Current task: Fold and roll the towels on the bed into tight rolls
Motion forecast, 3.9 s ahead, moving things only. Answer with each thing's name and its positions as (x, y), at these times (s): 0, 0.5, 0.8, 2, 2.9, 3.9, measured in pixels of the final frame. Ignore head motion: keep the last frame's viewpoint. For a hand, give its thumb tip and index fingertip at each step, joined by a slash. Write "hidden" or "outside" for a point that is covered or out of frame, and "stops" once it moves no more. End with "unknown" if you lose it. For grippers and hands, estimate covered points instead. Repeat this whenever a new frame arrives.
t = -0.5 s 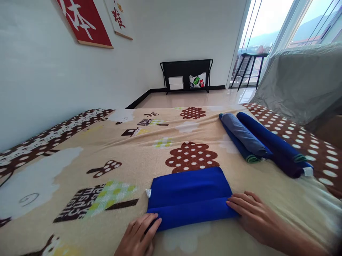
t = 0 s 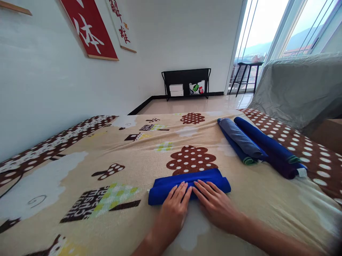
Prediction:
blue towel: (189, 183) (188, 183) (191, 189) (205, 173) outside (261, 139)
left hand: (177, 201)/(187, 186) (165, 200)/(175, 184) (164, 199)/(170, 197) (183, 205)/(183, 190) (242, 253)/(238, 206) (229, 217)/(234, 205)
right hand: (208, 198)/(197, 186) (218, 191)/(208, 177) (221, 193)/(210, 185) (233, 164)/(222, 147) outside/(332, 149) (268, 152)/(266, 140)

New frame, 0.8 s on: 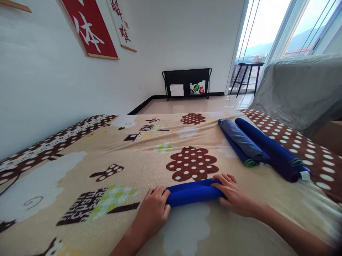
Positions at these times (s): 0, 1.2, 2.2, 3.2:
blue towel: (191, 192) (206, 177) outside (263, 141)
left hand: (164, 203)/(170, 200) (183, 209)/(184, 193) outside/(240, 211) (231, 223)/(236, 210)
right hand: (222, 197)/(211, 188) (238, 169)/(225, 151) outside (270, 155)/(269, 143)

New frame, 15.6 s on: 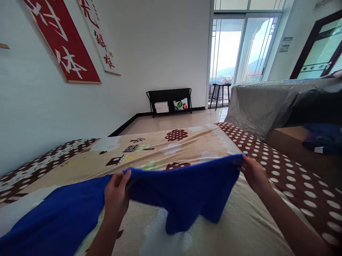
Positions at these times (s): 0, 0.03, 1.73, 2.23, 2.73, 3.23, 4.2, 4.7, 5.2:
blue towel: (187, 191) (185, 185) (194, 216) (190, 207) (188, 200) (192, 205) (190, 213) (188, 211) (186, 209)
right hand: (242, 156)/(239, 158) (242, 151)/(240, 153) (265, 178)/(263, 176) (238, 165)/(237, 165) (236, 159)/(237, 158) (228, 161)/(226, 158) (239, 174)/(237, 165) unknown

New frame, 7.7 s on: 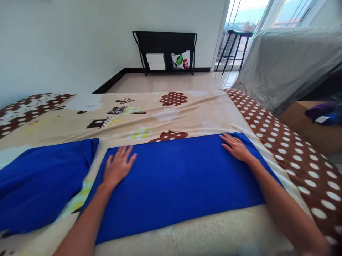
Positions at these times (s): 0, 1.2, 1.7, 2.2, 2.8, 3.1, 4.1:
blue towel: (179, 181) (181, 180) (181, 181) (195, 187) (165, 130) (158, 96) (179, 179)
left hand: (136, 157)/(133, 147) (183, 139)/(182, 139) (182, 140)/(182, 139) (149, 107)/(145, 104) (90, 67)/(91, 68) (55, 99)/(56, 91) (128, 234)/(130, 221)

